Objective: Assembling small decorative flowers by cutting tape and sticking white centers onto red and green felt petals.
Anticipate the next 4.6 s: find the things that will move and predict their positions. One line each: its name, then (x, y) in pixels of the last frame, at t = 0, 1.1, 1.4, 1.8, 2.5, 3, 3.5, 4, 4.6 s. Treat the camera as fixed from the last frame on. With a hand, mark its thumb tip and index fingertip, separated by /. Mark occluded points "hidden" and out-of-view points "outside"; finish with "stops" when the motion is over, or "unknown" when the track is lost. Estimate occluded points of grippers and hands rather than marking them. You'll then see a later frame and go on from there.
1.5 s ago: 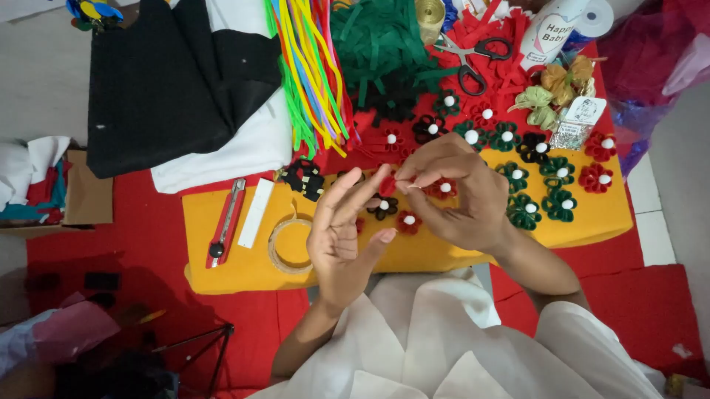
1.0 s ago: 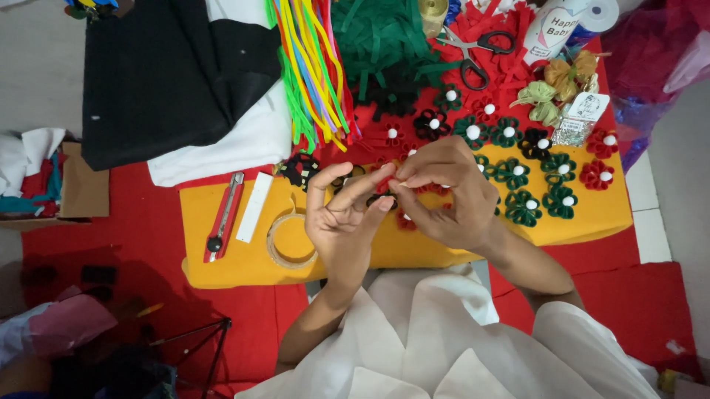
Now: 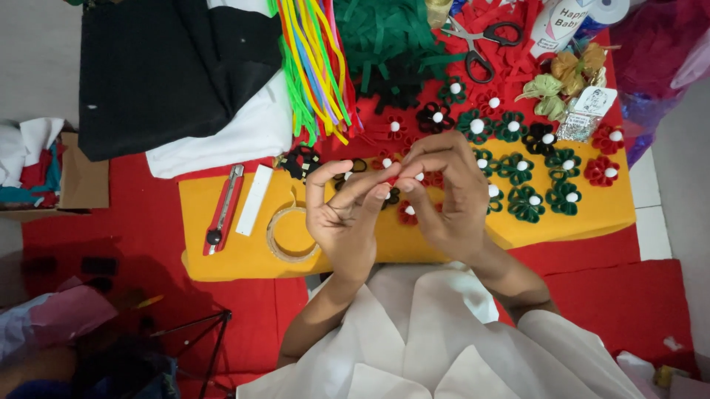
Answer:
red felt petal strip: (390, 180) (393, 183) (398, 188) (403, 189) (417, 188) (421, 187) (427, 178) (402, 169) (324, 205)
left hand: (389, 186)/(351, 162) (391, 188)/(353, 172) (407, 202)/(364, 178) (413, 202)/(369, 177) (380, 212)/(362, 168) (381, 218)/(372, 157) (405, 266)/(389, 206) (321, 248)/(308, 185) (284, 215)/(267, 189)
right hand: (405, 172)/(404, 173) (407, 172)/(407, 172) (408, 172)/(421, 170) (415, 174)/(424, 175) (421, 182)/(427, 179) (430, 170)/(436, 174) (448, 181)/(444, 173) (419, 164)/(415, 165) (327, 195)/(331, 200)

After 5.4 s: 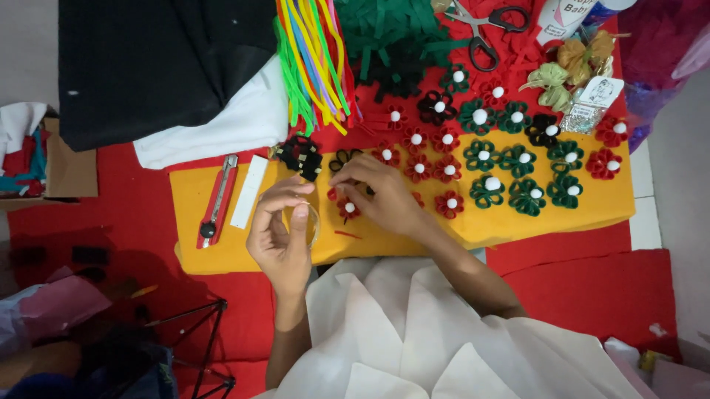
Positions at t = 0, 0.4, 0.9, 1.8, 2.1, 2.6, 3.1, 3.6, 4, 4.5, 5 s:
red felt petal strip: hidden hidden hidden (370, 130) (376, 115) (375, 135) (387, 154) (391, 170) (390, 180) (388, 186) (381, 187)
left hand: (302, 200)/(305, 203) (300, 200)/(304, 204) (299, 200)/(302, 202) (316, 207)/(319, 207) (331, 202)/(333, 200) (376, 177)/(376, 148) (354, 190)/(366, 152) (364, 197)/(383, 171) (377, 197)/(388, 182) (388, 194)/(385, 190) (390, 192)/(376, 171)
right hand: (339, 185)/(332, 184) (340, 188)/(332, 192) (337, 198)/(312, 194) (367, 124)/(371, 122) (387, 118)/(382, 110) (381, 136)/(379, 124) (404, 161)/(405, 147) (398, 174)/(395, 156) (398, 175)/(385, 159) (393, 178)/(381, 167) (388, 182)/(386, 177)

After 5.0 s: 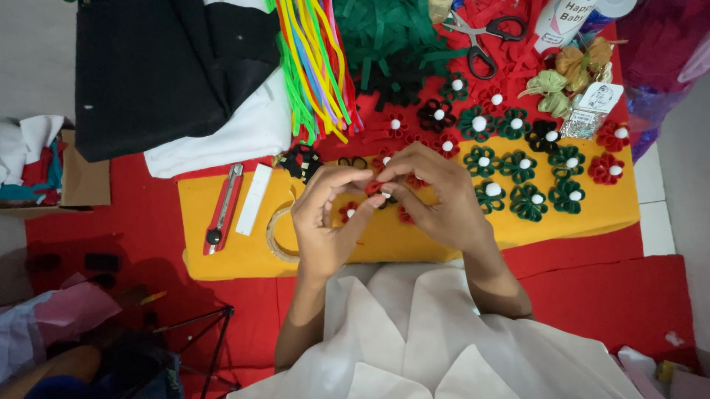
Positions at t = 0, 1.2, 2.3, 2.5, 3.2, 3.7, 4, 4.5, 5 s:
red felt petal strip: (374, 188) (369, 196) (394, 211) (393, 211) (379, 204) (390, 207) (392, 210) (383, 217) (392, 198)
left hand: (383, 194)/(369, 173) (364, 192)/(357, 183) (388, 204)/(380, 199) (391, 204)/(384, 199) (388, 205)/(379, 201) (391, 207)/(384, 205) (392, 206)/(389, 210) (388, 210)/(381, 208) (401, 246)/(391, 186)
right hand: (382, 183)/(379, 178) (401, 189)/(397, 187) (407, 203)/(395, 213) (406, 196)/(395, 209) (406, 197)/(397, 191) (409, 199)/(400, 197) (402, 199)/(397, 200) (389, 208)/(389, 208) (408, 191)/(404, 193)

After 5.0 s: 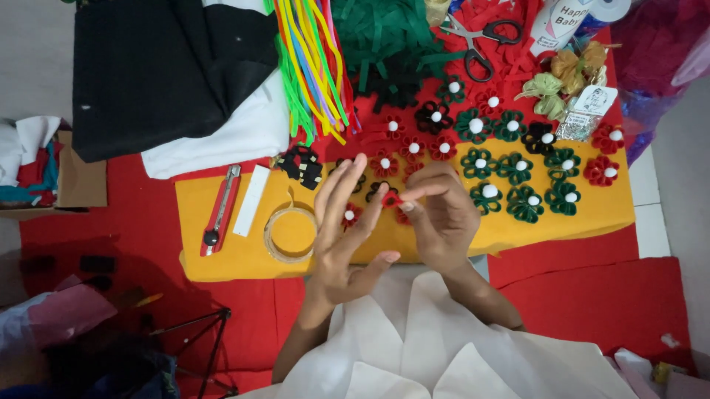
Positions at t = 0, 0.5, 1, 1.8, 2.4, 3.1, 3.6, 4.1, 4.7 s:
red felt petal strip: (390, 199) (327, 206) stops
red felt petal strip: hidden hidden hidden (385, 137) (381, 178) (385, 204) (387, 212) (386, 198) (390, 197)
left hand: (399, 247)/(390, 187) (256, 214)/(249, 183) (265, 199)/(267, 180) (292, 199)/(295, 181) (368, 189)/(364, 185) (365, 193)/(367, 192) (383, 201)/(388, 202) (355, 194)/(369, 166) (395, 215)/(384, 177)
right hand: (406, 193)/(402, 195) (335, 203)/(334, 203) (330, 204)/(323, 203) (384, 137)/(385, 136) (398, 175)/(399, 164) (407, 195)/(405, 197) (393, 202)/(392, 197) (396, 191)/(399, 189) (401, 193)/(402, 191)

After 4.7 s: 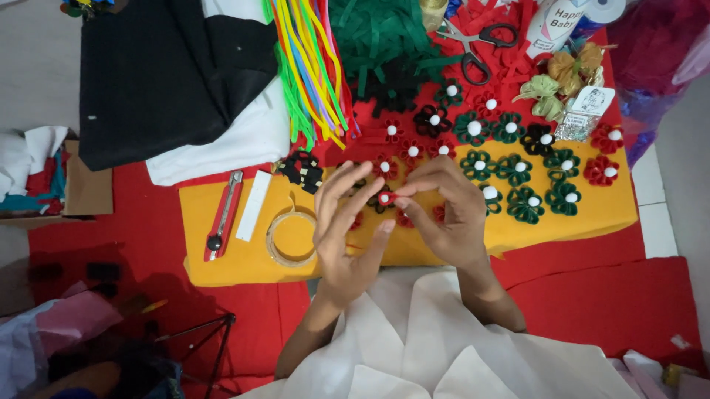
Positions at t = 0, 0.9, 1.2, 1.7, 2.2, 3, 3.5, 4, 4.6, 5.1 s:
black-handled scissors: (474, 44) (473, 43) (494, 44) (464, 179) (435, 223) (430, 188) (425, 215) (416, 235) (422, 226) (469, 85)
roll of yellow tape: (293, 237) (294, 233) (280, 240) (355, 226) (362, 237) (279, 223) (285, 236) stops
red felt petal strip: (387, 198) (326, 259) (295, 276) (344, 297) (347, 307) (300, 259) (327, 235) (380, 231) (381, 208) (365, 215)
small piece of yellow tape: hidden hidden hidden hidden (404, 198) (409, 165) (403, 194) (384, 206) (388, 193) (376, 180)
left hand: (392, 216)/(380, 179) (318, 259)/(325, 258) (290, 276)/(299, 270) (336, 285)/(348, 286) (336, 297)/(353, 295) (292, 259)/(300, 253) (325, 234)/(333, 230) (388, 231)/(397, 229) (391, 204)/(399, 198) (369, 213)/(379, 210)
right hand: (398, 194)/(399, 192) (471, 67)/(499, 34) (492, 68)/(523, 32) (451, 236)/(457, 176) (450, 282)/(440, 219) (432, 198)/(450, 212) (415, 238)/(427, 228) (452, 250)/(426, 274) (447, 240)/(428, 260) (468, 121)/(470, 89)

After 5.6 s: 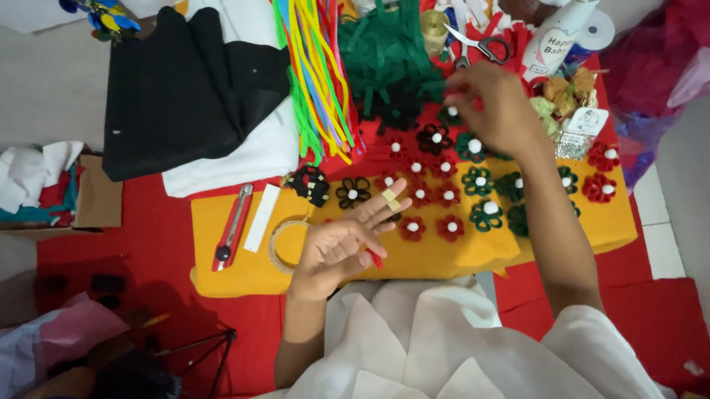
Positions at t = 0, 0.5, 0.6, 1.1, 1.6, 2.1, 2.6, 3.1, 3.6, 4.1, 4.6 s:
red felt petal strip: (375, 258) (383, 267) (375, 254) (384, 225) (384, 224) (389, 232) (388, 225) (399, 211) (369, 192) (327, 211) (329, 210)
small piece of yellow tape: (392, 201) (402, 212) (392, 207) hidden hidden hidden hidden hidden hidden (278, 205) (302, 211)
left hand: (373, 258)/(382, 257) (391, 268)/(395, 264) (383, 256)/(391, 249) (393, 221)/(388, 219) (391, 218)/(387, 218) (404, 227)/(393, 221) (395, 222)/(395, 219) (392, 230)/(396, 201) (310, 223)/(320, 205) (286, 222)/(288, 211) (305, 218)/(295, 205)
right hand: (449, 95)/(446, 93) (394, 199)/(393, 197) (404, 204)/(401, 195) (405, 222)/(403, 220) (399, 219)/(397, 217) (404, 216)/(406, 203) (407, 217)/(406, 213) (418, 210)/(417, 208) (378, 189)/(380, 187) (330, 217)/(335, 215) (381, 170)/(372, 166)

